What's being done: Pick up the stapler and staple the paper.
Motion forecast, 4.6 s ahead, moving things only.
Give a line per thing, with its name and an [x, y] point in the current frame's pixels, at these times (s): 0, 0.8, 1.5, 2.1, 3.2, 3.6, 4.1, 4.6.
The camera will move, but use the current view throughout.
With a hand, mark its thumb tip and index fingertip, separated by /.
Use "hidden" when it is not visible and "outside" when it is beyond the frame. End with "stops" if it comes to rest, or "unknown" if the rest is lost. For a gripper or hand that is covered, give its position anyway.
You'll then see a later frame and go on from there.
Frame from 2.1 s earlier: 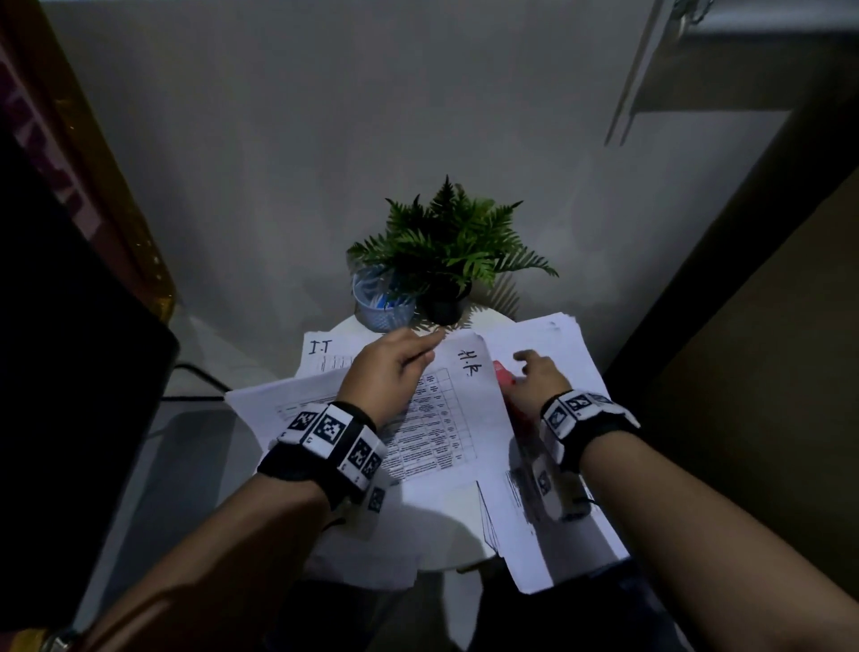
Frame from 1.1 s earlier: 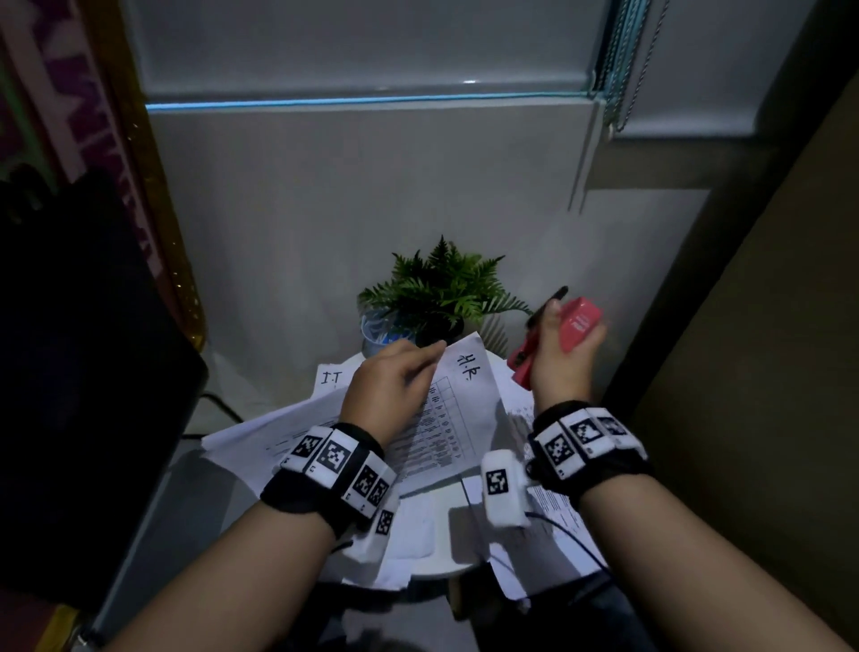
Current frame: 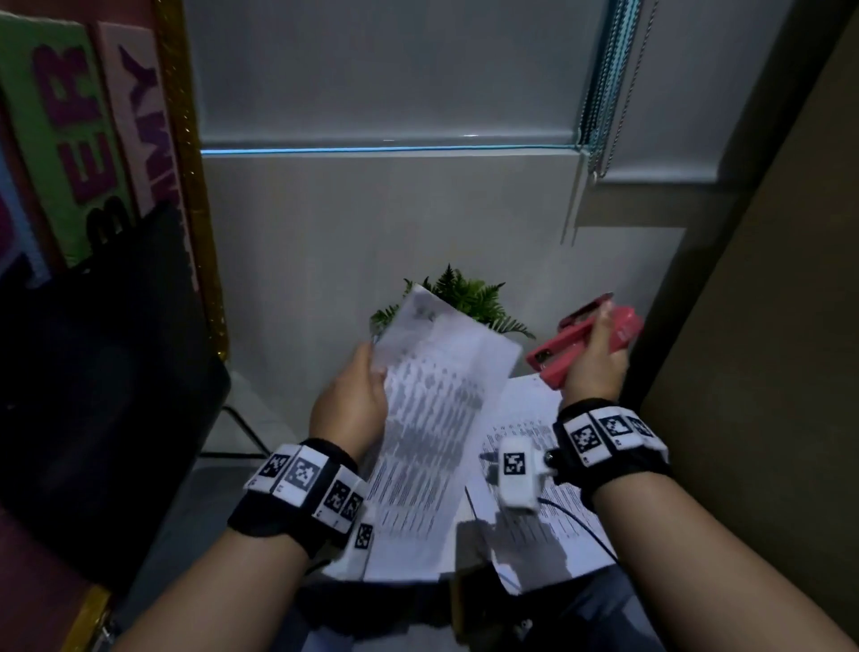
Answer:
red stapler: [584, 340] [546, 442] [555, 443] [463, 431] [444, 461] [430, 458] [436, 454] [430, 451]
printed paper set marked H.R: [427, 433] [502, 436] stops
printed paper set marked I.T: [351, 398] [351, 398] [371, 464] [400, 401] [450, 531] [446, 524] stops
left hand: [381, 360]/[380, 356] [355, 450]/[351, 449] [305, 447]/[308, 449] [326, 433]/[327, 424] [394, 492]/[397, 453] [398, 494]/[400, 448] [404, 494]/[411, 447] [402, 502]/[413, 455]
right hand: [602, 304]/[576, 325] [525, 408]/[535, 439] [538, 416]/[565, 442] [453, 385]/[446, 404] [425, 457]/[449, 452] [424, 457]/[441, 447] [434, 457]/[446, 449] [422, 449]/[438, 447]

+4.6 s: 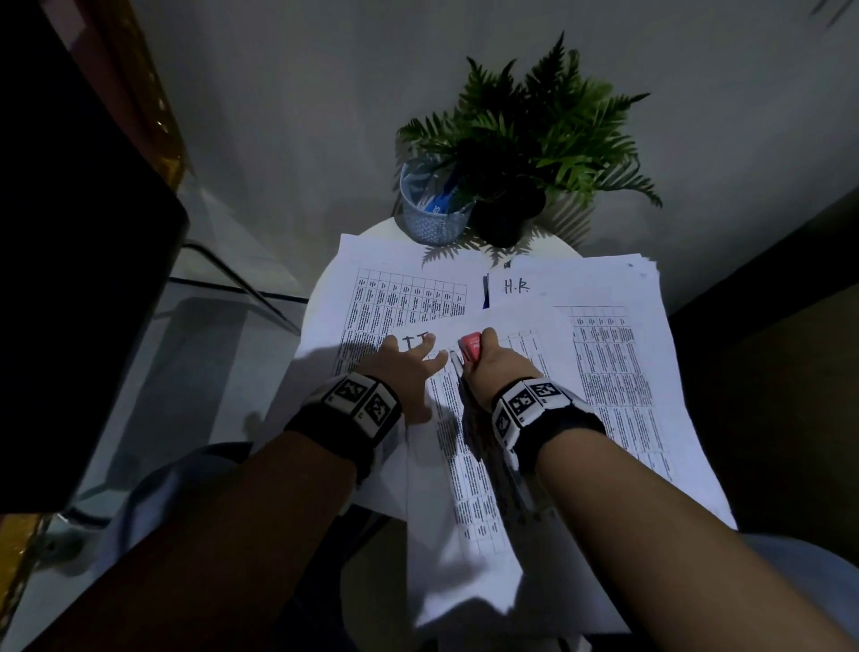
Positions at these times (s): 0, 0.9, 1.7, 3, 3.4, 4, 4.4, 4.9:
red stapler: [471, 354] [467, 347] [462, 336] [471, 342] [476, 342] [477, 341] [514, 351] [603, 340]
printed paper set marked I.T: [483, 457] [483, 457] [483, 457] [483, 457] [483, 457] [483, 457] [483, 457] [504, 444]
left hand: [426, 415]/[446, 352] [419, 410]/[443, 352] [420, 413]/[444, 353] [423, 413]/[449, 345] [423, 412]/[450, 346] [422, 414]/[449, 347] [440, 395]/[447, 347] [441, 359]/[428, 321]
right hand: [461, 351]/[481, 347] [459, 349]/[478, 342] [455, 345]/[474, 330] [470, 348]/[483, 333] [468, 346]/[485, 336] [471, 344]/[488, 337] [503, 358]/[524, 346] [582, 350]/[619, 336]

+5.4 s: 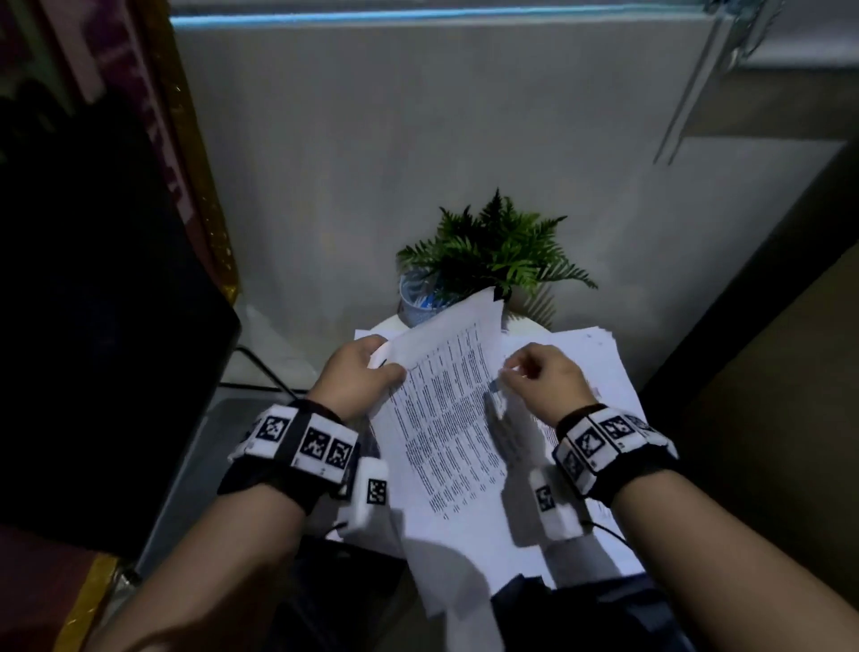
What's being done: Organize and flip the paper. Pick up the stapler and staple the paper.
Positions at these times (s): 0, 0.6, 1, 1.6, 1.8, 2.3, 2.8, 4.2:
red stapler: [573, 401] [584, 412] [593, 422] [593, 422] [593, 422] [593, 422] [593, 422] [448, 388]
printed paper set marked I.T: [454, 437] [476, 501] [488, 515] [496, 499] [504, 494] [509, 490] [499, 479] [458, 478]
left hand: [408, 371]/[405, 365] [450, 408]/[463, 403] [474, 398]/[470, 398] [460, 398]/[450, 400] [442, 391]/[435, 388] [426, 401]/[419, 388] [424, 394]/[422, 387] [428, 458]/[438, 404]
right hand: [504, 370]/[507, 370] [468, 400]/[480, 411] [481, 397]/[488, 424] [530, 377]/[526, 384] [614, 337]/[622, 343] [755, 411]/[756, 421] [647, 387]/[649, 396] [451, 400]/[466, 389]

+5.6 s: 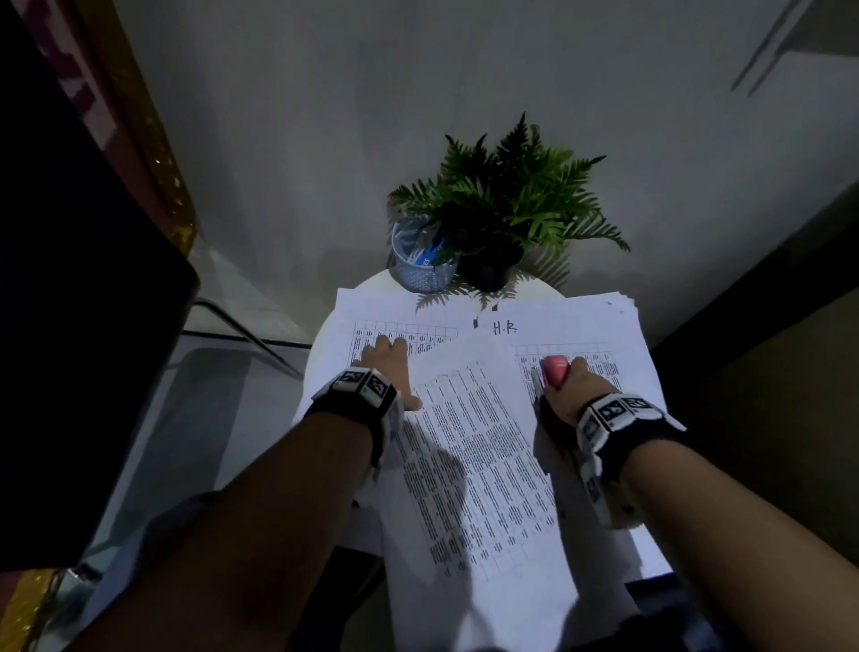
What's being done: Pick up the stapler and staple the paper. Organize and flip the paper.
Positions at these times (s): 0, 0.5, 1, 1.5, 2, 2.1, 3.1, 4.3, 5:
red stapler: [554, 372] hidden hidden hidden hidden hidden [580, 415] stops
printed paper set marked I.T: [472, 477] [477, 470] [513, 518] [522, 556] [521, 566] [525, 567] [553, 498] [523, 351] [507, 355]
left hand: [416, 403]/[399, 356] [434, 387]/[440, 368] [478, 427]/[493, 399] [494, 370]/[488, 395] [501, 374]/[485, 346] [500, 378]/[496, 373] [490, 341]/[480, 334] [426, 291]/[387, 263] [395, 289]/[402, 265]
right hand: [544, 379]/[577, 366] [503, 370]/[500, 376] [515, 391]/[523, 406] [520, 398]/[522, 413] [513, 414]/[525, 426] [521, 414]/[535, 423] [836, 382]/[811, 369] [579, 335]/[595, 289] [599, 278]/[735, 135]

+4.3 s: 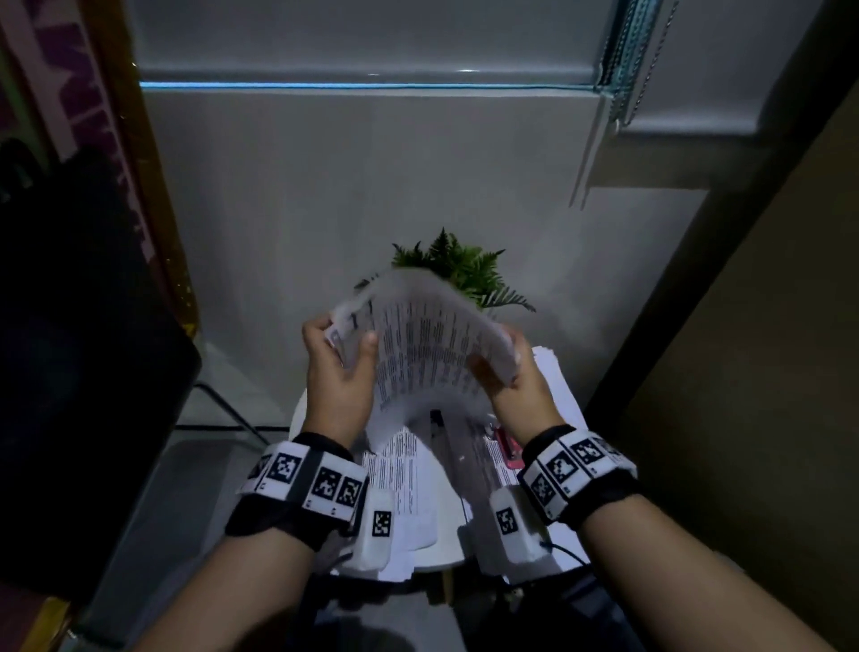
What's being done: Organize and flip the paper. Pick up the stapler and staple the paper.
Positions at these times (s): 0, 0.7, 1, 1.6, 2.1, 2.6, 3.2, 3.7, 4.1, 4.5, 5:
red stapler: [509, 448] [509, 448] [509, 448] hidden hidden hidden [500, 413] [537, 357] [535, 348] [532, 351] [525, 345]
printed paper set marked I.T: [423, 352] [418, 360] [416, 375] [426, 393] [409, 455] [416, 443] [409, 441] [407, 443] [391, 450] [397, 452] [402, 446]
left hand: [373, 333]/[347, 317] [355, 339]/[359, 323] [347, 356]/[327, 314] [330, 426]/[321, 418] [365, 380]/[341, 335] [434, 366]/[445, 351] [419, 371]/[428, 359] [430, 366]/[437, 353] [431, 366]/[438, 350] [443, 369]/[458, 352] [457, 376]/[468, 345]
right hand: [472, 354]/[482, 327] [478, 318]/[527, 237] [486, 338]/[488, 323] [490, 406]/[494, 402] [472, 423]/[472, 413] [464, 392]/[475, 391] [486, 404]/[513, 410] [524, 336]/[546, 334] [514, 319]/[541, 328] [534, 313]/[539, 325] [535, 301]/[510, 327]

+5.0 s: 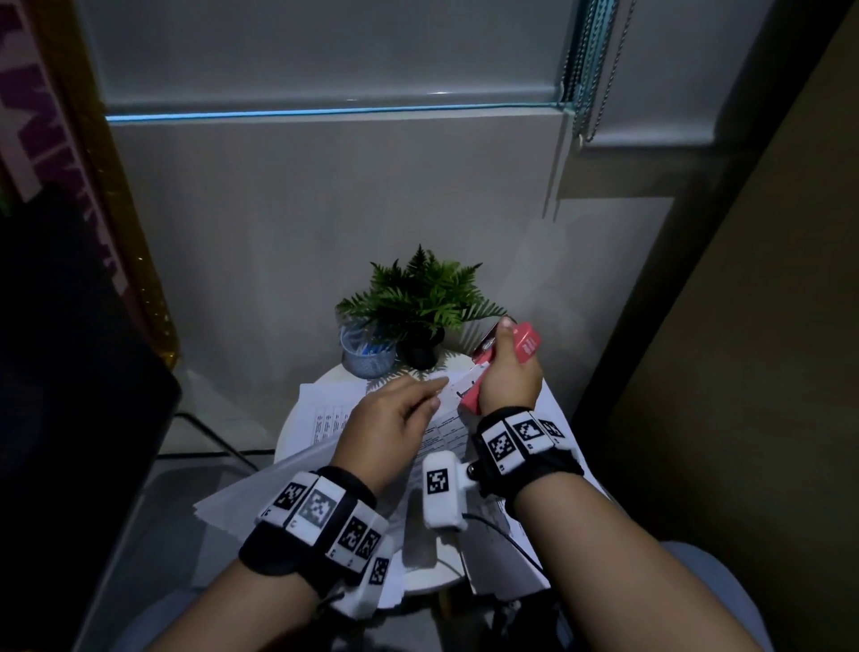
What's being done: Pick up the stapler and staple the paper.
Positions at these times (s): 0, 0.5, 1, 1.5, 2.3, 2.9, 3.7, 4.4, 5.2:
red stapler: [503, 360] [545, 379] [522, 438] [531, 429] [447, 473] [394, 465] [369, 449] [370, 443] [406, 437]
printed paper set marked I.T: [383, 470] [398, 390] [478, 436] stops
unlabeled printed paper set: [322, 417] [322, 417] [322, 417] [354, 479] [401, 511] [415, 529] [412, 520] stops
left hand: [434, 397]/[444, 365] [334, 355]/[339, 348] [345, 448]/[340, 447] [325, 480]/[266, 465] [343, 511]/[322, 497] [364, 517]/[361, 456] [367, 519]/[363, 459] [365, 519]/[362, 458] [393, 503]/[384, 446]
right hand: [509, 317]/[487, 343] [555, 329]/[532, 347] [504, 408]/[511, 429] [511, 407]/[532, 424] [423, 443]/[437, 460] [385, 483]/[415, 456] [362, 457]/[382, 446] [367, 452]/[384, 440] [408, 444]/[423, 432]

